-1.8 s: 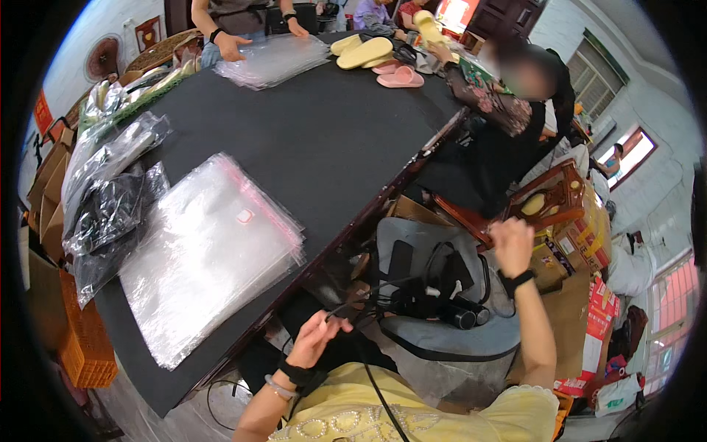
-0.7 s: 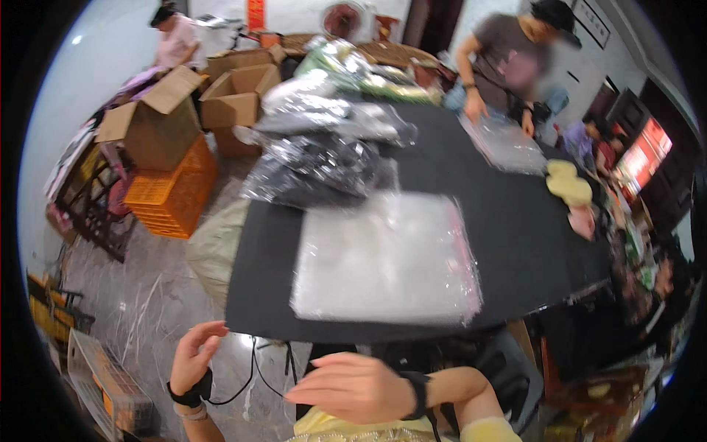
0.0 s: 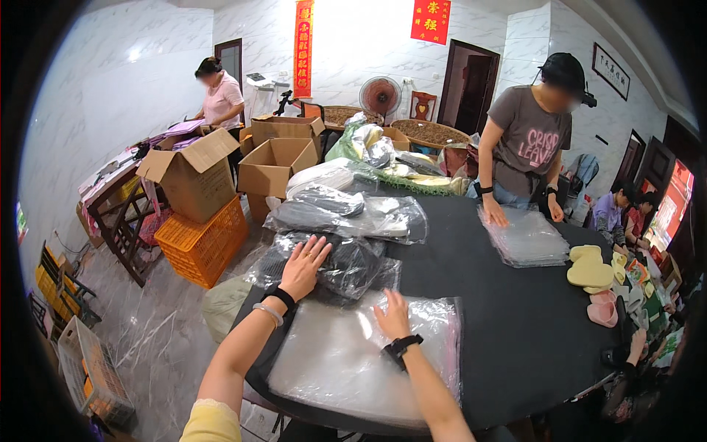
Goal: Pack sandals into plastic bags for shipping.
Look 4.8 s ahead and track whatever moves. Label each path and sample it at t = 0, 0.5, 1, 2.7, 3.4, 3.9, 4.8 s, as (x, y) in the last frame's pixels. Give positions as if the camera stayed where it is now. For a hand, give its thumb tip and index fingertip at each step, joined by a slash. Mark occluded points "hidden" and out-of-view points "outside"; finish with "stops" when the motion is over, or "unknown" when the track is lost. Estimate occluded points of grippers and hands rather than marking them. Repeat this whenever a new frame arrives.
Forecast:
pair of black slide sandals: (335, 263) (365, 247) (380, 354) (385, 366) (378, 359) (382, 365) (380, 368)
clear plastic bag: (342, 267) (376, 246) (390, 355) (395, 368) stops
left hand: (312, 270)/(329, 245) (314, 244)/(314, 245) (306, 334)/(330, 336) (325, 381)/(333, 376) (312, 369)/(318, 359) (326, 373)/(316, 374) (301, 377)/(295, 377)
right hand: (375, 307)/(386, 290) (431, 289)/(429, 274) (439, 339)/(423, 331) (456, 350)/(464, 346) (415, 376)/(430, 363) (441, 361)/(446, 362) (464, 374)/(455, 373)

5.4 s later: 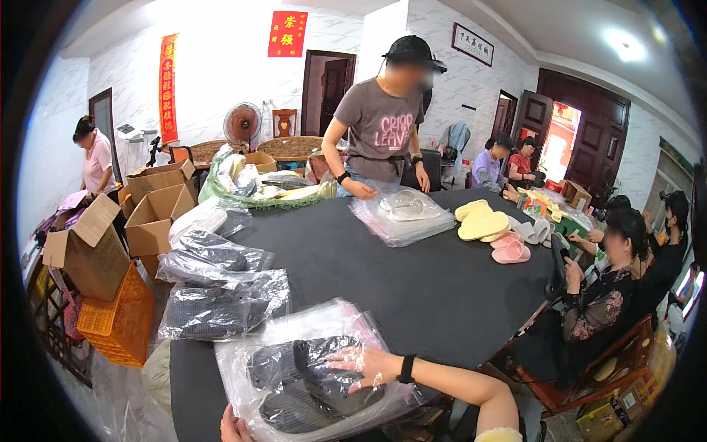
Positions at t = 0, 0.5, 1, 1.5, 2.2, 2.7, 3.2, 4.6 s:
pair of black slide sandals: (309, 381) (310, 383) (310, 383) (307, 384) (305, 383) (309, 381) (301, 378) (408, 325)
left hand: (241, 421)/(230, 406) (246, 435)/(239, 417) outside/(239, 433) (280, 424)/(253, 403) (293, 436)/(254, 416) unknown
right hand: (353, 393)/(326, 363) (337, 391)/(314, 372) (339, 389)/(317, 372) (345, 396)/(319, 370) (356, 399)/(329, 374) (359, 394)/(341, 377) (325, 388)/(310, 369) (414, 331)/(409, 315)

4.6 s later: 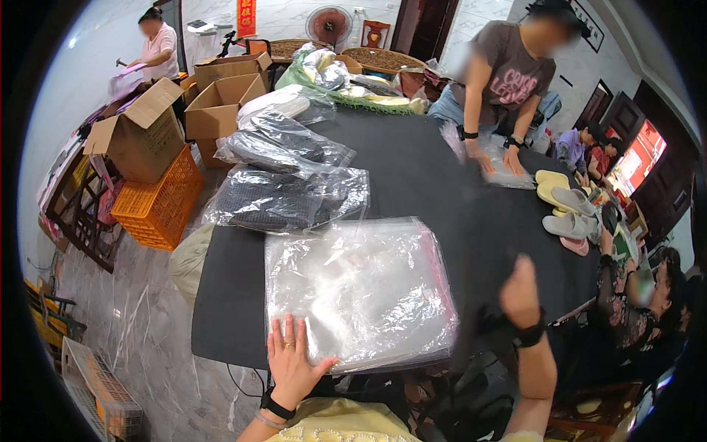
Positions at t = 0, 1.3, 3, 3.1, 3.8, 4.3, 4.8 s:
pair of black slide sandals: (492, 271) (405, 277) (395, 291) (399, 291) (422, 295) (432, 293) (432, 293)
clear plastic bag: (359, 296) (343, 291) (346, 298) stops
pair of black slide sandals: (278, 199) (278, 199) (278, 199) (278, 199) (281, 200) (288, 200) (328, 158)
clear plastic bag: (291, 199) (291, 199) (291, 199) (291, 199) (293, 199) (301, 200) (333, 170)
left hand: (336, 360)/(300, 323) (284, 229)/(280, 238) (308, 317)/(311, 260) (308, 318)/(310, 261) (236, 218)/(205, 218) (246, 221)/(242, 217) (268, 222)/(271, 215)
right hand: (496, 279)/(496, 260) (412, 280)/(426, 274) (396, 293)/(408, 295) (407, 288)/(420, 293) (416, 259)/(407, 232) (301, 221)/(291, 195) (392, 159)/(377, 116)

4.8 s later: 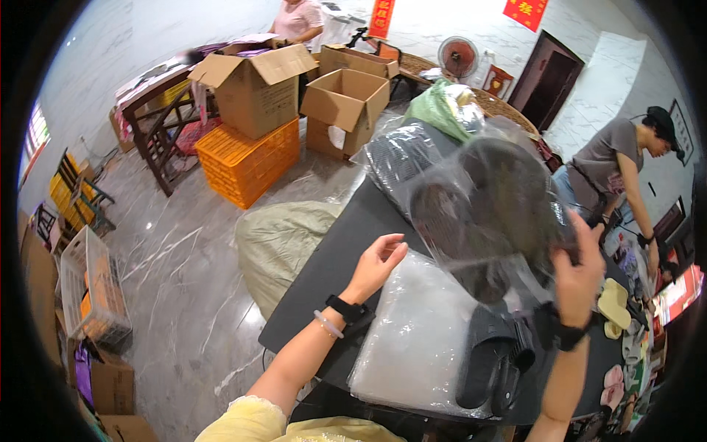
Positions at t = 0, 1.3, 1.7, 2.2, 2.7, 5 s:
pair of black slide sandals: (492, 215) hidden (444, 304) (440, 305) (446, 305) (411, 292)
clear plastic bag: (486, 227) hidden (459, 306) (457, 306) (462, 308) (428, 294)

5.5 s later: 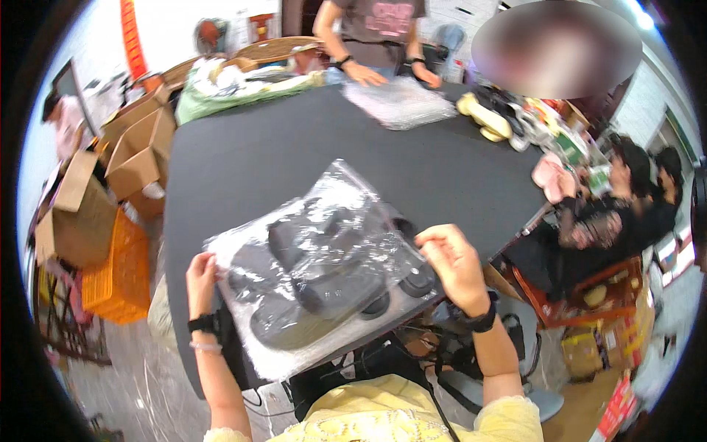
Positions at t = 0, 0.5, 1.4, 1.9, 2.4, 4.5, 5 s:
pair of black slide sandals: (309, 276) (303, 269) (305, 274) (309, 271) (304, 275) (297, 285) (389, 244)
clear plastic bag: (318, 260) (307, 257) (305, 261) (309, 258) (303, 262) (294, 272) (306, 269)
left hand: (212, 259)/(215, 256) (224, 261)/(218, 252) (231, 272)/(229, 268) (245, 276)/(235, 264) (243, 282)/(232, 270) (237, 269)/(237, 263) (239, 272)/(237, 266)
right hand: (427, 245)/(422, 237) (393, 237)/(385, 241) (389, 258)/(378, 233) (387, 241)/(375, 232) (376, 271)/(371, 235) (317, 288)/(312, 271) (396, 242)/(404, 230)

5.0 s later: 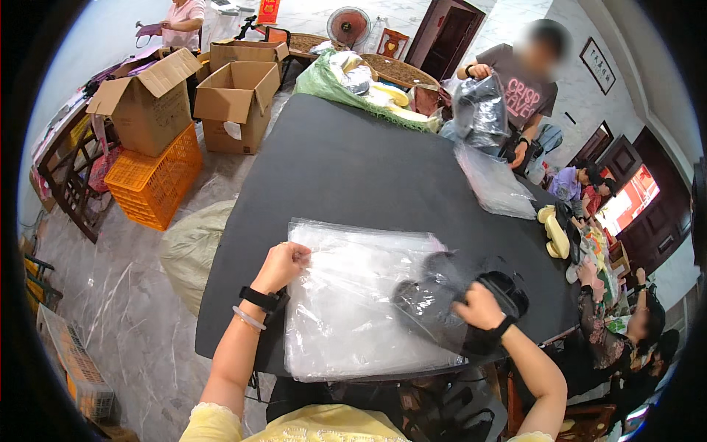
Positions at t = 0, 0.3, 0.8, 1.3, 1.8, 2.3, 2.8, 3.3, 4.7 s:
pair of black slide sandals: (447, 307) (527, 265) (366, 313) (396, 283) (449, 286) (386, 304) (385, 308) (339, 325) (385, 289)
left hand: (308, 263)/(307, 255) (321, 281)/(309, 244) (317, 273)/(303, 241) (311, 290)/(302, 238) (309, 289)/(305, 236) (311, 284)/(312, 237) (315, 388)/(320, 364) (313, 380)/(315, 360) (298, 357)/(265, 328)
right hand: (456, 308)/(465, 302) (538, 274)/(538, 270) (373, 312)/(379, 304) (405, 283)/(414, 283) (451, 277)/(460, 283) (388, 308)/(401, 304) (389, 306)/(401, 300) (355, 322)/(359, 312) (456, 339)/(466, 331)

